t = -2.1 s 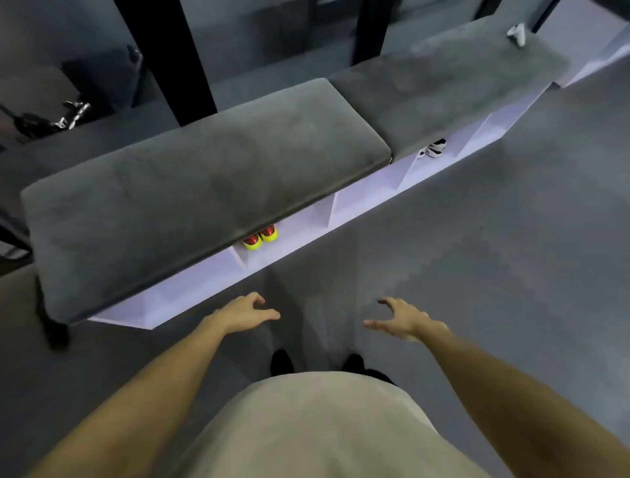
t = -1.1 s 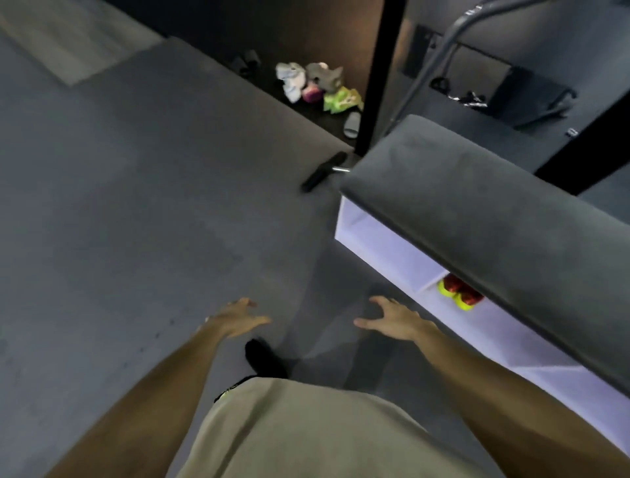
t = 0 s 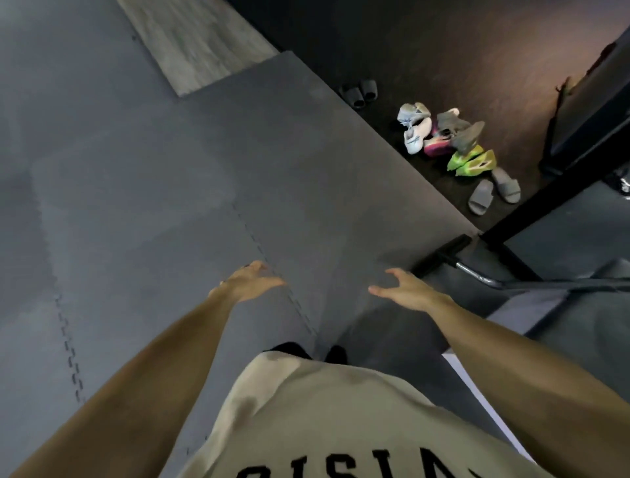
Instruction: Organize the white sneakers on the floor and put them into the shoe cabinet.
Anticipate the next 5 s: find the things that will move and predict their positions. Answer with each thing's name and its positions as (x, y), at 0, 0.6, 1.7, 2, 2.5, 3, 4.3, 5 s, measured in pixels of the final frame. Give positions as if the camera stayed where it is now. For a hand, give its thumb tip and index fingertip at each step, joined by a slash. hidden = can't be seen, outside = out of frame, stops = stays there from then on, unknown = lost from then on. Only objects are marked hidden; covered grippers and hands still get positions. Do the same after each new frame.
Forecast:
white sneaker with blue stripes: (417, 135) (417, 135) (417, 135) (417, 135) (417, 135) (417, 135) (424, 133) (431, 101)
left hand: (286, 276)/(268, 266) (293, 124)/(281, 129) outside/(345, 0) outside (404, 39)/(406, 40) (393, 104)/(399, 103) (413, 111)/(417, 104) (398, 124)/(409, 120)
right hand: (368, 281)/(386, 267) (352, 136)/(374, 143) (397, 6)/(412, 21) outside/(436, 15) (445, 56)/(454, 63) (412, 126)/(421, 126) (422, 134)/(423, 132) (430, 105)/(430, 102)

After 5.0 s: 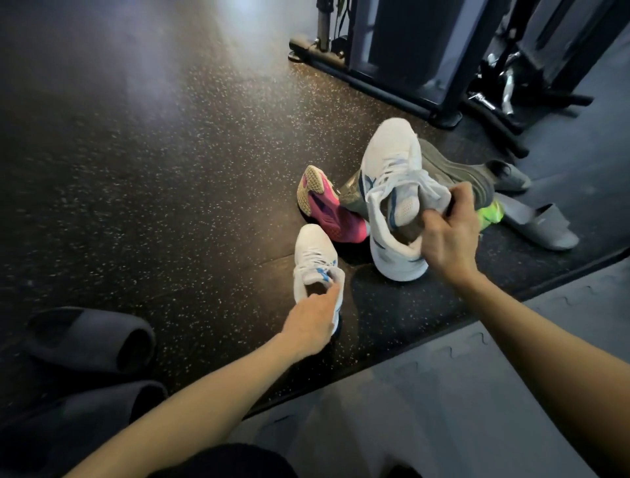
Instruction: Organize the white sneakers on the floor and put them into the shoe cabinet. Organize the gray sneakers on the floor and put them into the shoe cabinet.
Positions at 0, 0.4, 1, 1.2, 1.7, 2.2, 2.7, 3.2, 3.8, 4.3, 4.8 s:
white sneaker with blue stripes: (317, 276) (303, 281) (303, 281) (303, 281) (314, 281) (281, 276) (215, 277) (213, 268) stops
white sneaker with blue stripes: (397, 199) (293, 191) (231, 273) (235, 287) (237, 287) (230, 286) (178, 287) (162, 270) stops
gray sneaker: (353, 192) (353, 192) (353, 192) (353, 192) (353, 192) (353, 192) (353, 192) (353, 192) (380, 196) (356, 188) (335, 163)
gray sneaker: (455, 174) (455, 174) (455, 174) (455, 174) (455, 174) (455, 174) (455, 174) (455, 174) (436, 170) (437, 174) (414, 151)
left hand: (333, 317)/(336, 279) (249, 318)/(249, 307) (205, 282)/(190, 265) (217, 294)/(209, 282) (213, 286)/(207, 292) (201, 285)/(195, 291) (148, 287)/(143, 294) (210, 213)/(201, 195) (391, 181)/(379, 172) (376, 195)/(365, 195) (316, 173)/(305, 178)
right hand: (426, 209)/(436, 203) (311, 198)/(316, 190) (242, 277)/(243, 268) (237, 294)/(246, 283) (332, 262)/(355, 244) (294, 268)/(294, 282) (217, 262)/(227, 273) (290, 200)/(295, 205) (437, 178)/(444, 180) (449, 189)/(446, 172) (442, 182)/(444, 161)

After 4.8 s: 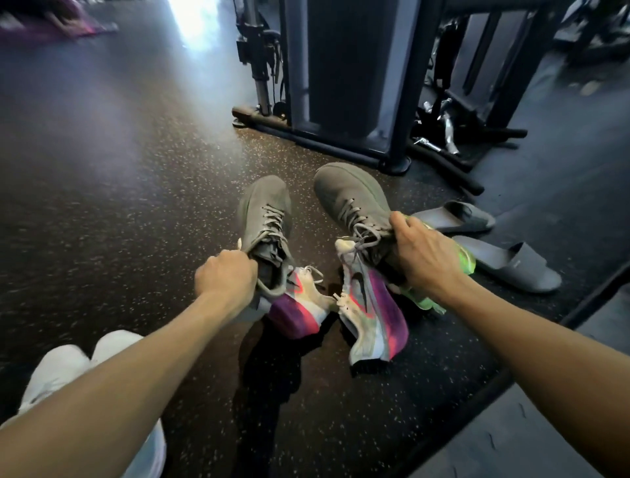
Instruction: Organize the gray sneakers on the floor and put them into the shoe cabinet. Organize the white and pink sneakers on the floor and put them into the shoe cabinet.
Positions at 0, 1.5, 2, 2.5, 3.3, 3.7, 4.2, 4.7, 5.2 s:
gray sneaker: (265, 241) (273, 359) (227, 397) (227, 397) (227, 397) (260, 357) (229, 388) (256, 379) (256, 379)
gray sneaker: (360, 212) (316, 242) (235, 267) (163, 358) (166, 405) (168, 406) (163, 412) (194, 386) (194, 386)
white and pink sneaker: (297, 304) (297, 304) (297, 304) (297, 304) (297, 304) (297, 304) (297, 304) (297, 304) (316, 257)
white and pink sneaker: (370, 306) (370, 306) (370, 306) (370, 306) (370, 306) (370, 306) (370, 306) (370, 306) (368, 290)
left hand: (243, 258)/(232, 264) (277, 383)/(275, 376) (219, 347)/(217, 363) (100, 353)/(111, 359) (192, 391)/(182, 362) (178, 402)/(175, 366) (173, 396)/(176, 361) (225, 294)/(217, 283) (320, 268)/(319, 255)
right hand: (396, 248)/(393, 225) (352, 241)/(359, 240) (274, 265)/(277, 262) (205, 343)/(208, 341) (210, 380)/(223, 372) (291, 396)/(296, 368) (241, 437)/(234, 430) (322, 294)/(340, 277) (341, 321)/(368, 291)

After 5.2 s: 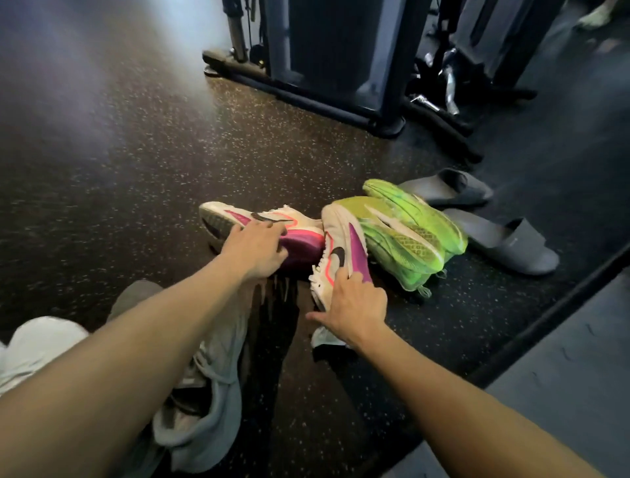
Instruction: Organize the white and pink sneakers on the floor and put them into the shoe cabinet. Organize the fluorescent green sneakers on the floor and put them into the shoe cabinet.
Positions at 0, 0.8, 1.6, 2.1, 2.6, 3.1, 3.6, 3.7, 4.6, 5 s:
white and pink sneaker: (266, 237) (260, 253) (379, 346) (353, 447) (353, 447) (353, 447) (364, 338) (351, 341) (324, 315) (324, 315)
white and pink sneaker: (342, 271) (364, 272) (439, 217) (336, 230) (267, 318) (279, 338) (278, 338) (279, 337) (272, 325) (272, 325)
fluorescent green sneaker: (389, 243) (389, 243) (389, 243) (389, 243) (389, 243) (389, 243) (389, 243) (389, 243) (389, 243) (395, 232)
left hand: (287, 245)/(287, 228) (323, 269)/(301, 241) (377, 380)/(374, 358) (268, 316)/(278, 307) (217, 318)/(211, 299) (269, 345)/(264, 311) (267, 339)/(262, 311) (268, 338)/(261, 310) (392, 279)/(385, 281) (400, 248)/(399, 261)
right hand: (308, 307)/(342, 272) (383, 286)/(396, 287) (466, 237)/(465, 238) (366, 249)/(366, 255) (285, 328)/(293, 326) (283, 352)/(302, 358) (391, 339)/(394, 327) (383, 344)/(380, 336) (452, 271)/(449, 272) (441, 268)/(435, 245)

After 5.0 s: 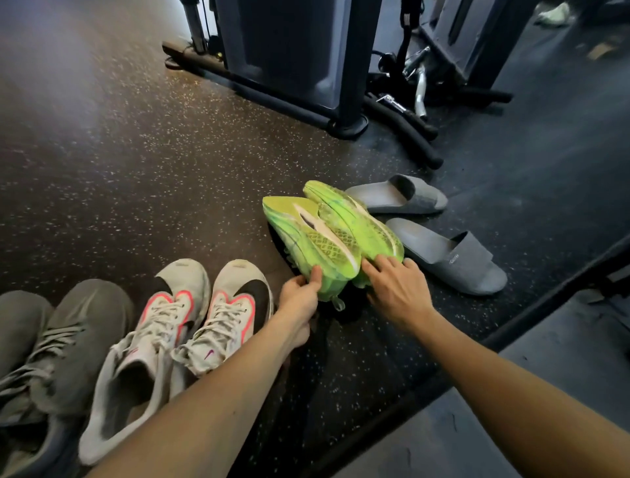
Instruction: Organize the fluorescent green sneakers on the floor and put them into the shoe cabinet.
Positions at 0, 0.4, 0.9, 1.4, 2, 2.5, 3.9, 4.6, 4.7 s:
fluorescent green sneaker: (312, 244) (310, 237) (298, 240) (328, 274) (395, 314) (386, 308) (364, 317) hidden hidden
fluorescent green sneaker: (356, 224) (364, 224) (372, 204) (419, 213) (369, 208) (303, 312) (302, 314) hidden hidden
left hand: (318, 263)/(321, 277) (329, 271)/(307, 258) (332, 278)/(318, 265) (361, 320)/(355, 308) (429, 396)/(424, 341) (312, 400)/(298, 389) (324, 383)/(318, 376) unknown
right hand: (365, 286)/(362, 260) (357, 265)/(357, 252) (395, 219)/(392, 215) (448, 213)/(456, 209) (404, 225)/(410, 222) (327, 328)/(334, 323) (346, 384)/(360, 370) unknown

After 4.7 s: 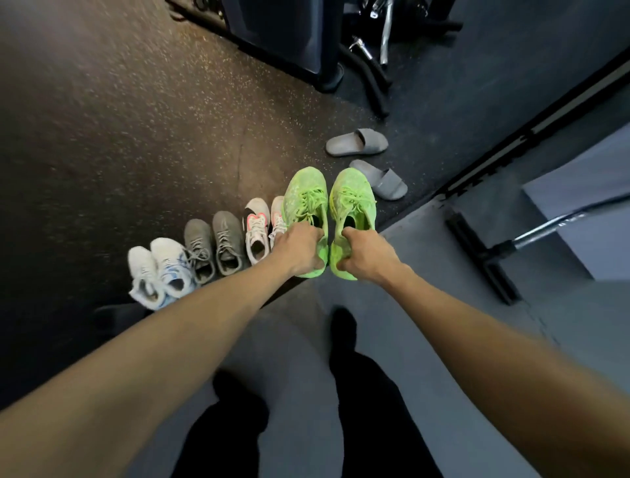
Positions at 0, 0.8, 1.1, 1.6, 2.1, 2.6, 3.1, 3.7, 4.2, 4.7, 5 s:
fluorescent green sneaker: (352, 222) (506, 383) outside outside outside outside outside outside outside outside outside
fluorescent green sneaker: (306, 220) (413, 321) outside outside outside outside outside outside outside outside outside
left hand: (320, 264)/(312, 252) (403, 397)/(404, 372) outside outside outside outside outside outside outside outside outside
right hand: (342, 263)/(349, 248) (455, 439)/(480, 427) outside outside outside outside outside outside outside outside outside

